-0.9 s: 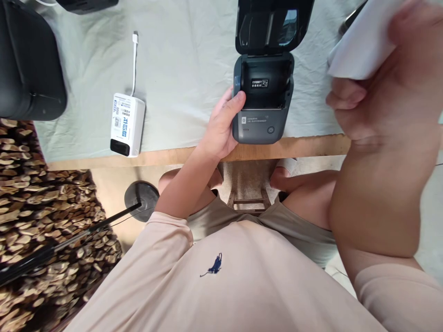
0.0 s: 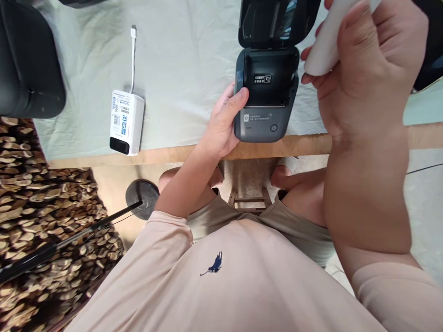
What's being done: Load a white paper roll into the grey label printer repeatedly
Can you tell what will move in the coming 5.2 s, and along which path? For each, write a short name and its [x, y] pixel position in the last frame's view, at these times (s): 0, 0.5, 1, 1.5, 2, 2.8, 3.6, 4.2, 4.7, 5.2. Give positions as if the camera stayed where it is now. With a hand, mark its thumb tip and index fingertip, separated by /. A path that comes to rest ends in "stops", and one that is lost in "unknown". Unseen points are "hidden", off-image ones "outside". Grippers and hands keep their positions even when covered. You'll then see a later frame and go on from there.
white paper roll with narrow core: [332, 39] [281, 71] [282, 81] [268, 89] [261, 94] [270, 104] [260, 127] [259, 125] [263, 119] [263, 97]
left hand: [246, 89]/[261, 80] [251, 94]/[261, 76] [256, 98]/[264, 77] [247, 89]/[261, 83] [251, 95]/[256, 85] [260, 122]/[254, 76] [245, 104]/[251, 80] [244, 95]/[254, 84] [233, 90]/[245, 77] [236, 86]/[256, 85]
right hand: [370, 4]/[332, 8] [281, 100]/[291, 52] [285, 91]/[290, 66] [277, 94]/[275, 91] [264, 122]/[262, 108] [345, 31]/outside [286, 97]/[296, 32] [281, 93]/[287, 39] [283, 103]/[291, 30] [296, 70]/[312, 25]

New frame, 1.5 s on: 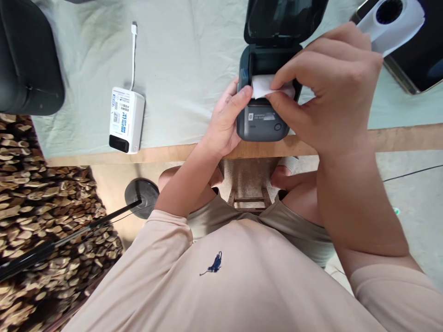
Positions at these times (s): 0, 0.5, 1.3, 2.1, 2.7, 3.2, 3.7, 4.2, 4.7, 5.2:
grey label printer: [268, 90] [264, 90] [271, 92] [265, 92] [264, 93] [263, 89] [268, 81] [268, 89] [267, 91] [262, 84]
white paper roll with narrow core: [271, 87] [264, 92] [273, 103] [263, 126] [262, 124] [266, 117] [266, 95] [271, 89] [277, 89] [345, 42]
left hand: [250, 87]/[264, 81] [254, 93]/[259, 83] [262, 121]/[257, 74] [248, 102]/[254, 78] [247, 93]/[257, 82] [235, 87]/[248, 75] [238, 83]/[259, 83] [255, 94]/[261, 82] [248, 86]/[263, 76] [235, 78]/[260, 65]
right hand: [280, 92]/[278, 89] [266, 121]/[264, 106] [353, 27]/outside [290, 95]/[301, 29] [285, 91]/[292, 36] [286, 101]/[296, 27] [301, 67]/[318, 21] [295, 67]/[282, 58] [285, 94]/[276, 66] [384, 8]/[352, 8]

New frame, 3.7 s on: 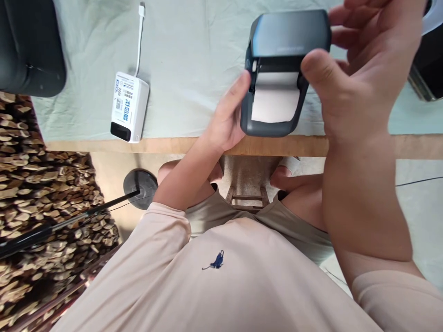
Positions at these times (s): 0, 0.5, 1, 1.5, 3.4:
grey label printer: [280, 76] [279, 84] [278, 87] [273, 79] [269, 80]
white paper roll with narrow core: [276, 90] [282, 84] [288, 84] [366, 38] hidden
white paper roll with wide black core: [433, 17] [433, 17] [433, 17] hidden [322, 33]
left hand: [249, 76]/[270, 77] [265, 88]/[272, 75] [258, 80]/[275, 70] [246, 70]/[273, 58] [243, 75]/[264, 74]
right hand: [319, 61]/[341, 13] [310, 62]/[297, 52] [297, 91]/[290, 60] [414, 2]/[378, 1] [314, 70]/[305, 1]

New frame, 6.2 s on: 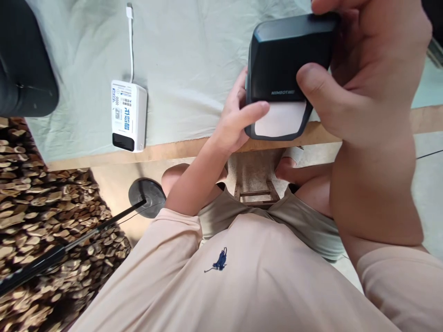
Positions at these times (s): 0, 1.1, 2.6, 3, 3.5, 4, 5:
grey label printer: [287, 78] [275, 77] [294, 78] [298, 78] [283, 67] [288, 66] [293, 66]
white paper roll with wide black core: [280, 119] [272, 112] [303, 79] [312, 81] [379, 45] outside [437, 24]
left hand: [268, 98]/[273, 66] [236, 70]/[272, 63] [268, 70]/[287, 58] [275, 69]/[288, 59] [253, 56]/[288, 42] [261, 54]/[294, 42] [260, 55]/[295, 53]
right hand: [353, 49]/[302, 61] [310, 90]/[315, 15] [323, 76]/[314, 47] [312, 92]/[310, 52] unknown

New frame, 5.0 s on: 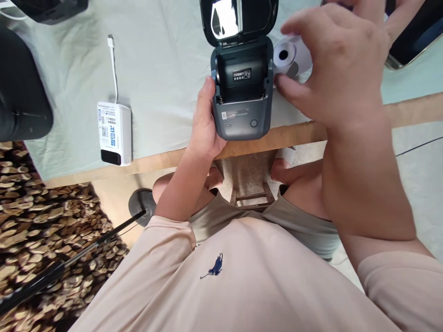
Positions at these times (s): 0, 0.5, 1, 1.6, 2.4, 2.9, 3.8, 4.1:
grey label printer: [242, 85] [243, 87] [243, 94] [241, 95] [239, 91] [246, 95] [240, 97] [242, 98]
white paper roll with narrow core: hidden hidden [269, 31] [250, 89] [242, 96] [252, 102] [245, 132] [246, 133]
left hand: [212, 78]/[241, 74] [213, 80]/[247, 73] [215, 85]/[235, 77] [218, 85]/[235, 84] [235, 104]/[232, 88] [248, 124]/[232, 71] [215, 104]/[225, 64] [223, 103]/[233, 86]

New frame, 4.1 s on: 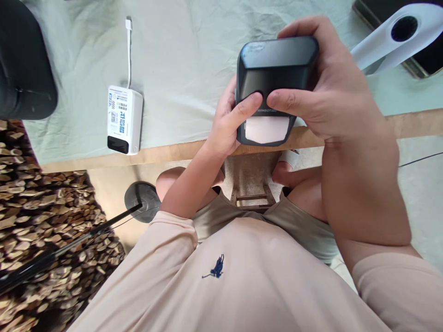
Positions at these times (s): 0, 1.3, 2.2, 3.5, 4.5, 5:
grey label printer: [272, 90] [280, 84] [281, 89] [269, 79] [272, 77] [273, 78]
white paper roll with narrow core: [267, 129] [285, 80] [286, 89] [325, 42] stops
white paper roll with wide black core: [398, 37] [398, 37] [398, 37] [398, 37] [398, 37] [376, 26]
left hand: [249, 95]/[261, 78] [256, 88]/[281, 68] [267, 95]/[272, 71] [248, 82]/[259, 73] [250, 82]/[264, 71] [252, 82]/[268, 67]
right hand: [277, 100]/[284, 39] outside/[358, 7] [290, 90]/[283, 65] [314, 63]/[330, 30] [426, 12]/outside unknown

